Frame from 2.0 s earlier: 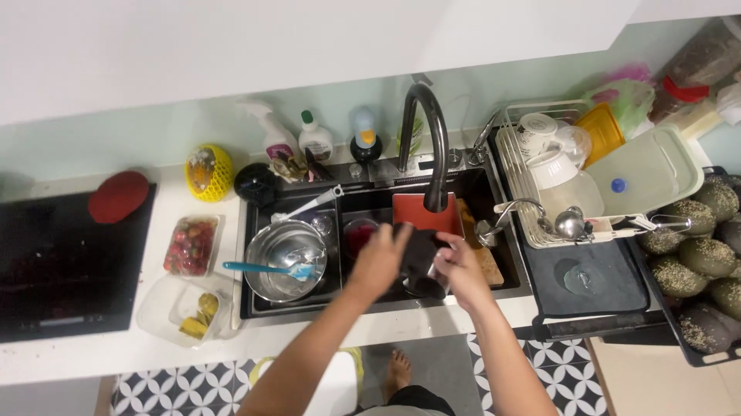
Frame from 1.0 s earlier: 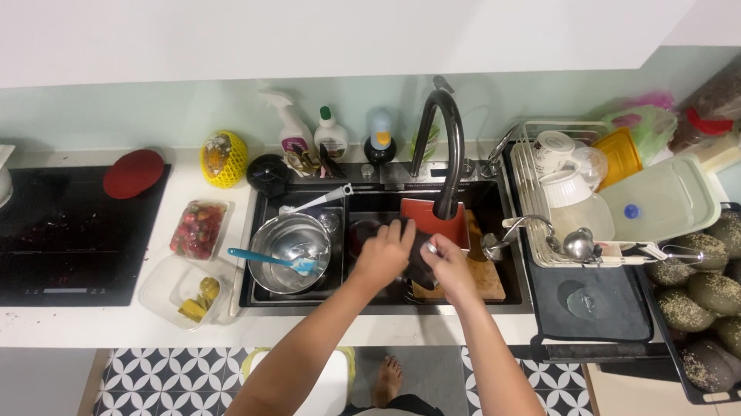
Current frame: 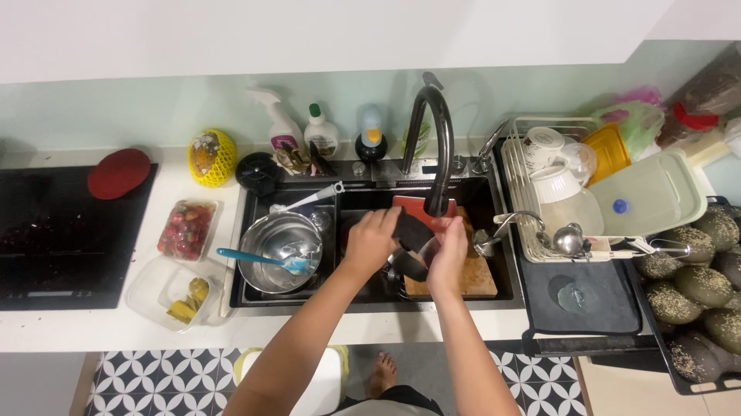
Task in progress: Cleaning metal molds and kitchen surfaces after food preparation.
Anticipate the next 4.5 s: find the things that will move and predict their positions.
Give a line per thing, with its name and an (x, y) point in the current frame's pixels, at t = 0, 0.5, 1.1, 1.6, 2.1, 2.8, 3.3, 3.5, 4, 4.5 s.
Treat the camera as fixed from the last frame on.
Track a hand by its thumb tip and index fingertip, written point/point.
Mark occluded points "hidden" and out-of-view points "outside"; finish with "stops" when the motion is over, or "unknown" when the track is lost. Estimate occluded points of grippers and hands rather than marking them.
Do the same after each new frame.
round metal ring mold: (415, 246) (408, 235) (411, 235) (406, 235) (457, 231) (442, 242) (432, 261) (433, 285) (482, 311) (492, 278)
dark cleaning cloth: (409, 232) (398, 253) (389, 228) (375, 223) (379, 257) (379, 255) (384, 266) (387, 256) (379, 247) (373, 272)
left hand: (394, 237)/(398, 208) (384, 231)/(383, 222) (390, 230)/(386, 209) (384, 228)/(380, 223) (373, 259)/(372, 249) (373, 261)/(381, 240) (381, 274)/(386, 253) (389, 253)/(393, 245) (375, 243)/(381, 236) (366, 268)/(372, 261)
right hand: (457, 219)/(435, 224) (477, 222)/(438, 224) (442, 242)/(443, 224) (432, 252)/(426, 246) (483, 257)/(487, 260) (462, 254)/(466, 266) (453, 240)/(462, 259) (462, 244)/(466, 270) (488, 330)/(483, 304) (491, 324)/(495, 311)

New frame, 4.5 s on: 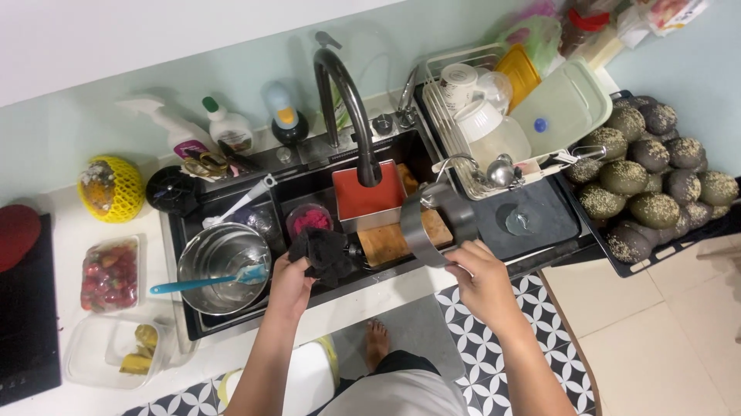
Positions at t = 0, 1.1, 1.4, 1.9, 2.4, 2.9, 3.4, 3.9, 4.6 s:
round metal ring mold: (439, 224) (108, 333) (109, 331) (92, 333) (97, 338) stops
dark cleaning cloth: (323, 253) (360, 263) (360, 268) (339, 281) (337, 284) (342, 275) (341, 273) (347, 250) (383, 201)
left hand: (315, 250)/(319, 242) (366, 288)/(361, 266) (356, 284)/(357, 261) (338, 291)/(341, 275) (335, 300)/(336, 281) (343, 279)/(339, 271) (339, 286)/(338, 271) (340, 258)/(340, 247) (372, 169)/(364, 169)
right hand: (445, 269)/(446, 256) (153, 348)/(124, 358) (144, 350)/(124, 355) (121, 359)/(104, 356) (266, 192)/(269, 183) (302, 185)/(300, 147) (313, 186)/(311, 145) (340, 175)/(341, 166) (387, 169)/(376, 177)

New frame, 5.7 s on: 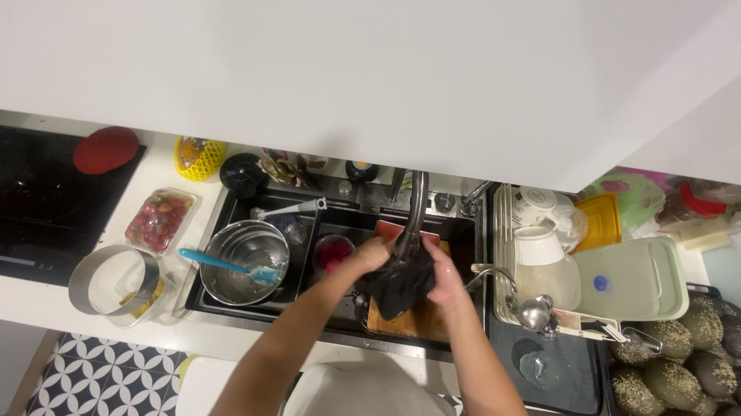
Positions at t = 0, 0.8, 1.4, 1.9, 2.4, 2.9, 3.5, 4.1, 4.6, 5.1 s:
dark cleaning cloth: (401, 283) (412, 281) (403, 272) (406, 276) (402, 287) (404, 280) (372, 301) (382, 296) (401, 295) (389, 273)
left hand: (401, 242)/(386, 243) (417, 260)/(407, 252) (406, 244)/(396, 249) (378, 217)/(385, 228) (363, 206)/(363, 210) (391, 279)/(381, 273) (365, 310)/(381, 278) (388, 328)/(392, 278) (389, 302)/(400, 278) (400, 305)/(395, 277)
right hand: (424, 241)/(408, 246) (419, 255)/(403, 251) (418, 252)/(406, 255) (418, 256)/(404, 261) (415, 263)/(402, 270) (421, 265)/(414, 259) (381, 296)/(388, 287) (386, 287)/(381, 282) (398, 307)/(410, 263) (395, 281)/(400, 250)

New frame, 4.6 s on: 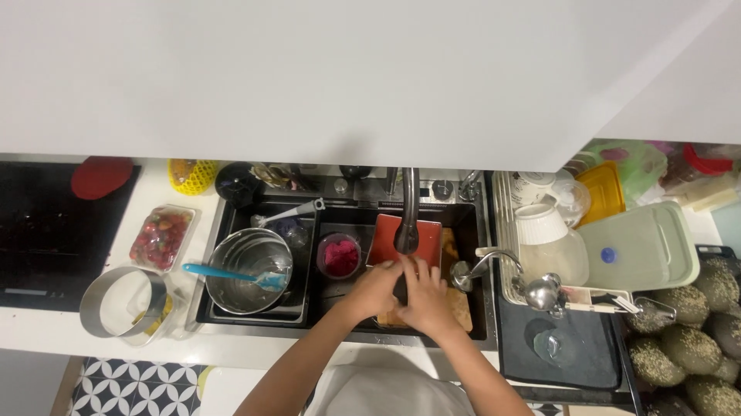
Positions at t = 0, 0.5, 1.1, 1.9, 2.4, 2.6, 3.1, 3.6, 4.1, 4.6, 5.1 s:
dark cleaning cloth: (401, 288) (388, 267) (396, 271) (395, 269) (395, 277) (399, 284) (400, 288) (368, 273) (382, 326) (285, 358) outside
left hand: (390, 296)/(398, 271) (402, 297)/(395, 270) (384, 280)/(386, 266) (387, 276)/(384, 262) (401, 302)/(394, 295) (403, 309)/(404, 298) (402, 309)/(399, 303) (381, 303)/(369, 291) (397, 270)/(420, 293) (285, 388)/(273, 350) outside
right hand: (399, 300)/(407, 255) (394, 274)/(397, 243) (393, 249)/(397, 245) (394, 250)/(390, 259) (390, 265)/(392, 270) (390, 271)/(390, 269) (389, 273)/(394, 273) (408, 266)/(409, 246) (423, 282)/(404, 283) (326, 323)/(307, 328) outside

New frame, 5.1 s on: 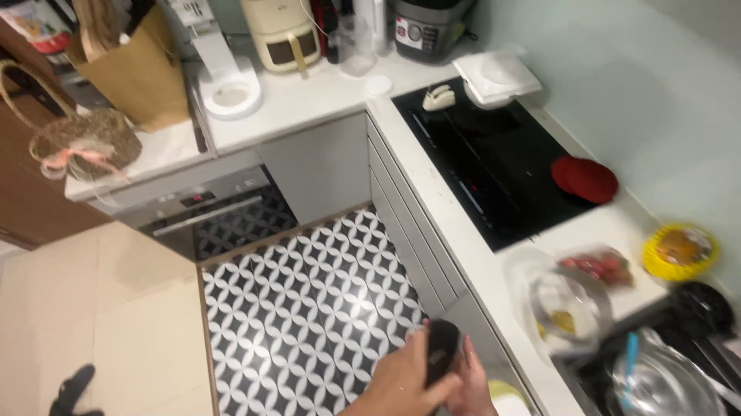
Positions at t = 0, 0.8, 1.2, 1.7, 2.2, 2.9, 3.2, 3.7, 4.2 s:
dark cleaning cloth: (441, 351) (295, 118) (267, 71) (285, 66) (329, 59) (372, 86) (379, 82) (420, 103) (396, 86)
cream tape dispenser: (439, 98) (439, 98) (439, 98) (439, 98) (439, 98) (439, 98) (430, 89) (431, 105) (429, 121)
left hand: (443, 372)/(422, 333) (300, 109)/(291, 104) (268, 75)/(259, 60) (286, 67)/(277, 59) (328, 68)/(325, 50) (374, 79)/(375, 80) (382, 77)/(381, 73) (408, 114)/(417, 98) (400, 80)/(400, 82)
right hand: (464, 335)/(437, 330) (328, 112)/(318, 118) (307, 102)/(295, 111) (307, 112)/(296, 119) (331, 95)/(319, 105) (393, 110)/(390, 120) (415, 75)/(435, 86) (419, 83)/(439, 90) (415, 95)/(434, 108)

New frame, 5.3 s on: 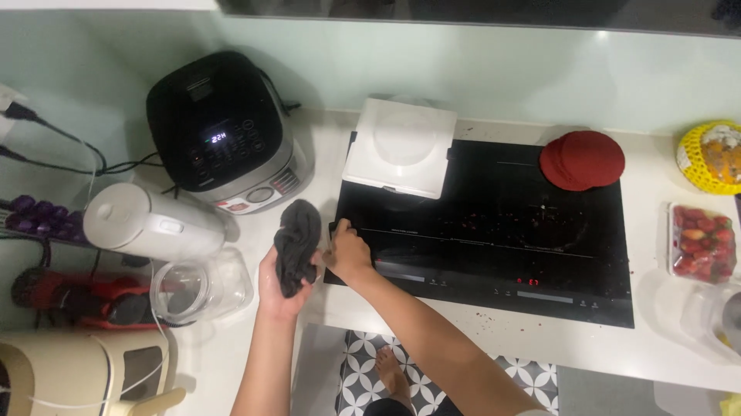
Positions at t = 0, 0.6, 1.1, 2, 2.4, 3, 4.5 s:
dark cleaning cloth: (298, 245) (377, 226) (476, 214) (458, 214) (486, 157) (508, 220) (485, 220)
stack of red cake rounds: (582, 159) (582, 159) (582, 159) (582, 159) (582, 159) (582, 159) (602, 149)
left hand: (287, 235)/(305, 231) (395, 237)/(374, 218) (480, 224)/(471, 201) (464, 202)/(448, 198) (499, 166)/(484, 158) (514, 234)/(519, 210) (580, 153)/(562, 140)
right hand: (323, 254)/(346, 228) (416, 375)/(422, 370) (506, 398)/(510, 406) (600, 332)/(601, 339) (607, 326)/(609, 332) (629, 281)/(624, 282) (626, 140)/(625, 132)

